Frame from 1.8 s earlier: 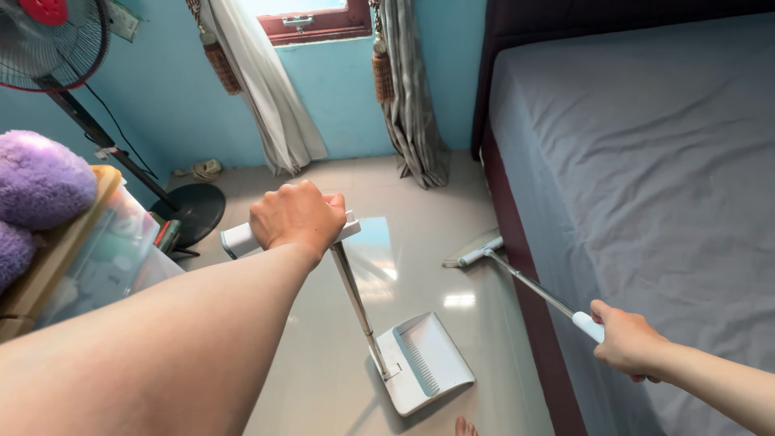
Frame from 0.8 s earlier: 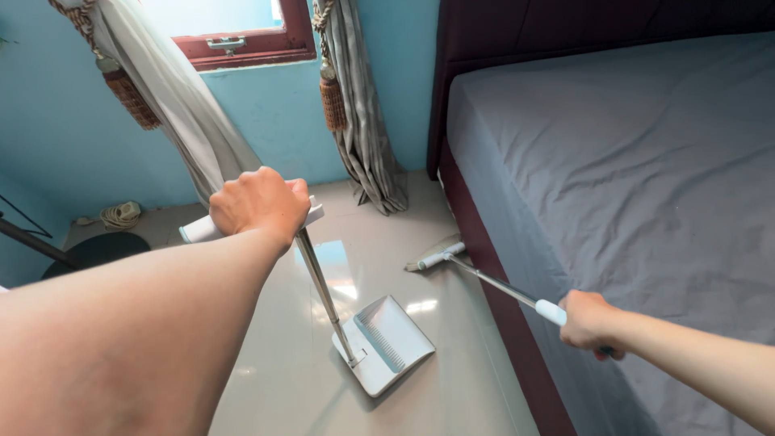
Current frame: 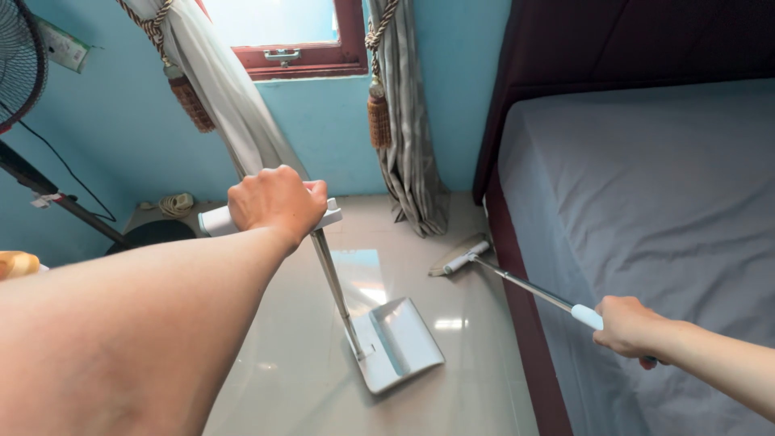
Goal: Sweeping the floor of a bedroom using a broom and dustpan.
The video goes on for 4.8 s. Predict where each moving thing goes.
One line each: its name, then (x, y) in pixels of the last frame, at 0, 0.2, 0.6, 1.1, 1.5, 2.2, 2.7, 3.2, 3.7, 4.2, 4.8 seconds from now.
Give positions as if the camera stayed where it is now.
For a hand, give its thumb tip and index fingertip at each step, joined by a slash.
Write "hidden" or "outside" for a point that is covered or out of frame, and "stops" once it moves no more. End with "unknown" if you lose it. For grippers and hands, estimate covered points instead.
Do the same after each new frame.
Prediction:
white long-handled dustpan: (387, 344) (384, 317) (384, 321) (364, 309) (359, 307) (375, 334) (366, 374) (368, 342) (377, 321) (377, 321) (390, 423)
white broom with metal handle: (533, 289) (530, 273) (535, 262) (504, 223) (494, 252) (487, 325) (507, 374) (522, 275) (523, 291) (527, 302) (550, 346)
left hand: (312, 185)/(294, 202) (307, 185)/(287, 200) (306, 185)/(283, 198) (315, 187)/(297, 196) (311, 182)/(295, 194) (343, 178)/(332, 189) (346, 202)/(332, 216) (373, 203)/(349, 221) (343, 205)/(325, 214) (343, 205)/(324, 213) (367, 268)/(346, 271)
right hand: (604, 337)/(604, 333) (600, 317)/(599, 308) (629, 296)/(620, 286) (537, 239)/(546, 249) (546, 283)/(534, 278) (557, 373)/(544, 362) outside/(614, 419) (592, 297)/(589, 294) (567, 318)/(575, 320) (584, 350)/(580, 339) (641, 419)/(619, 397)

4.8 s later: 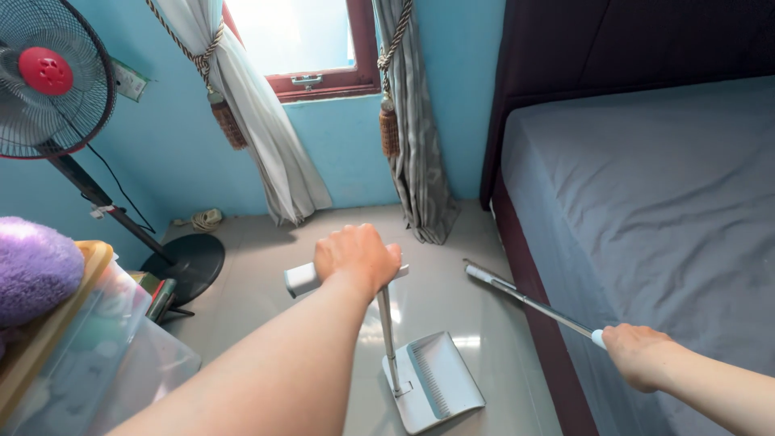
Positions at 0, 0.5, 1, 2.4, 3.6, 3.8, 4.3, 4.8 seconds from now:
white long-handled dustpan: (426, 380) (416, 402) (429, 406) outside outside outside outside outside
white broom with metal handle: (552, 314) (561, 361) (576, 370) outside outside outside outside outside
left hand: (390, 249)/(370, 255) (407, 248)/(389, 258) (424, 260)/(404, 266) (464, 375)/(442, 370) outside/(404, 428) outside outside outside
right hand: (639, 362)/(617, 348) (623, 409)/(636, 404) (659, 429)/(620, 383) outside outside outside outside outside

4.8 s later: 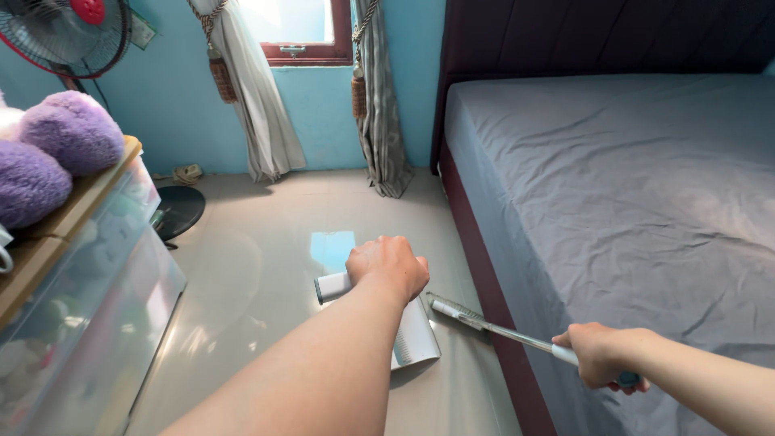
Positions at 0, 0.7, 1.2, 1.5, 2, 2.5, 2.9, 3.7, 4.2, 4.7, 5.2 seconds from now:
white long-handled dustpan: (411, 337) (401, 374) (404, 385) (401, 399) (400, 433) outside outside outside outside outside outside
white broom with metal handle: (518, 337) (531, 351) (532, 377) (542, 402) (565, 408) outside outside outside outside outside outside
left hand: (409, 261)/(398, 275) (395, 298)/(384, 308) (410, 305)/(394, 311) (404, 314)/(391, 326) (392, 321)/(373, 318) (392, 319)/(370, 310) (399, 319)/(376, 308) (394, 350)/(368, 335) (390, 433)/(362, 404) outside outside
right hand: (605, 370)/(551, 337) (623, 398)/(569, 359) outside/(578, 389) outside/(586, 413) outside/(610, 419) outside outside outside outside outside outside

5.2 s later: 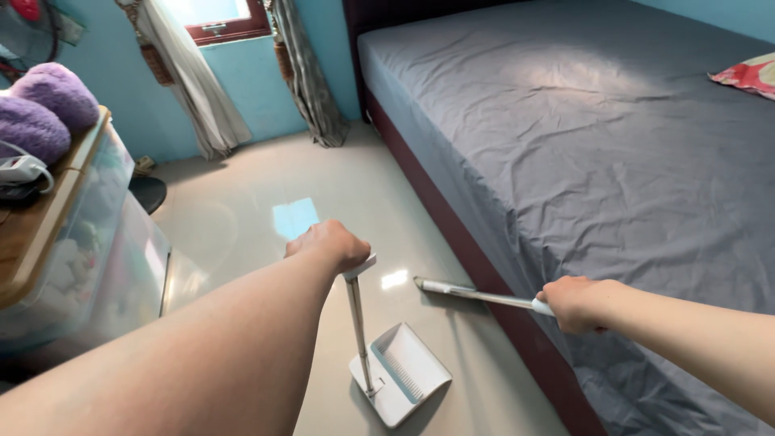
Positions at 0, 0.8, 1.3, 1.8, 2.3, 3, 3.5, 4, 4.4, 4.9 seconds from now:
white long-handled dustpan: (395, 373) outside outside outside outside outside outside outside outside hidden
white broom with metal handle: (499, 299) (543, 364) outside outside outside outside outside outside outside outside
left hand: (357, 249)/(338, 248) (338, 328)/(331, 341) (362, 357)/(343, 349) outside/(354, 430) outside outside outside outside outside outside
right hand: (572, 316)/(539, 300) (636, 386)/(586, 363) outside outside outside outside outside outside outside outside

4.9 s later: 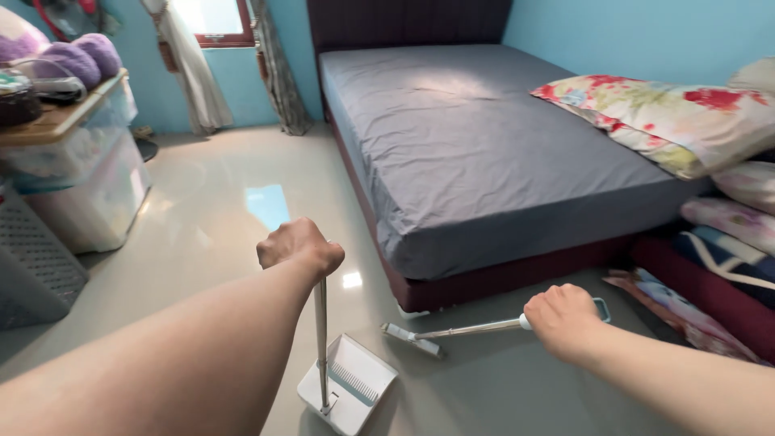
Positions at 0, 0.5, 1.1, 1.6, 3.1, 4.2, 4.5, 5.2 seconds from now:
white long-handled dustpan: (344, 383) (426, 387) (551, 377) (616, 340) (644, 274) (602, 302) (601, 301) (563, 318)
white broom with metal handle: (478, 328) (566, 335) (683, 323) (713, 307) (635, 246) (619, 251) (620, 252) (602, 255)
left hand: (325, 249)/(310, 253) (409, 248)/(390, 247) (525, 239)/(504, 236) (595, 224)/(579, 224) (612, 193)/(593, 196) (557, 208)/(536, 211) (552, 209)/(529, 214) (498, 223)/(471, 230)
right hand: (553, 325)/(550, 327) (650, 344)/(642, 344) (763, 336)/(756, 328) outside (678, 246)/(672, 245) (659, 242)/(660, 228) (665, 240)/(674, 229) (642, 255)/(647, 252)

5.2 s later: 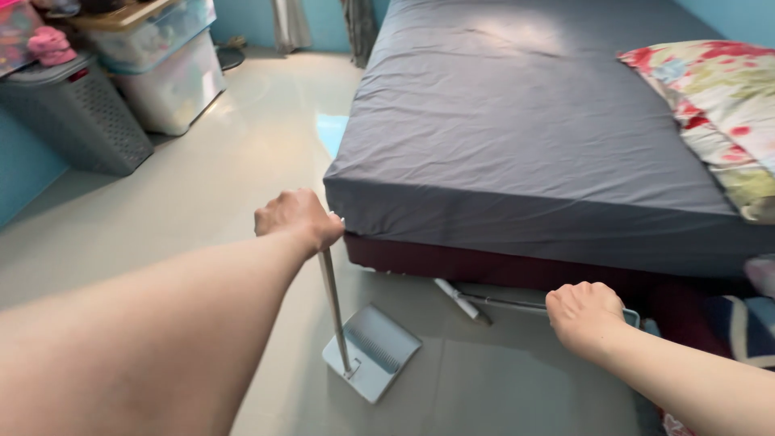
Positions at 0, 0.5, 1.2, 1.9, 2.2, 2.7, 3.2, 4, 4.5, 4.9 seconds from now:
white long-handled dustpan: (367, 351) (340, 359) (337, 351) (287, 350) (266, 344) (258, 343) (258, 344) (213, 375) (158, 389) (133, 397)
white broom with metal handle: (511, 304) (444, 302) (462, 288) (430, 307) (386, 321) (417, 289) (378, 305) (441, 350) (372, 400) (320, 411)
left hand: (334, 221)/(307, 220) (323, 223)/(303, 221) (318, 227)/(294, 227) (264, 220)/(245, 221) (257, 226)/(246, 226) (259, 229)/(247, 226) (257, 230)/(242, 225) (197, 226)/(176, 224) (185, 245)/(172, 235) (183, 258)/(178, 248)
right hand: (559, 322)/(570, 321) (489, 304)/(519, 289) (519, 299)/(537, 288) (479, 317)/(504, 298) (447, 336)/(470, 304) (482, 300)/(494, 292) (417, 319)/(445, 303) (481, 373)/(504, 364) outside outside

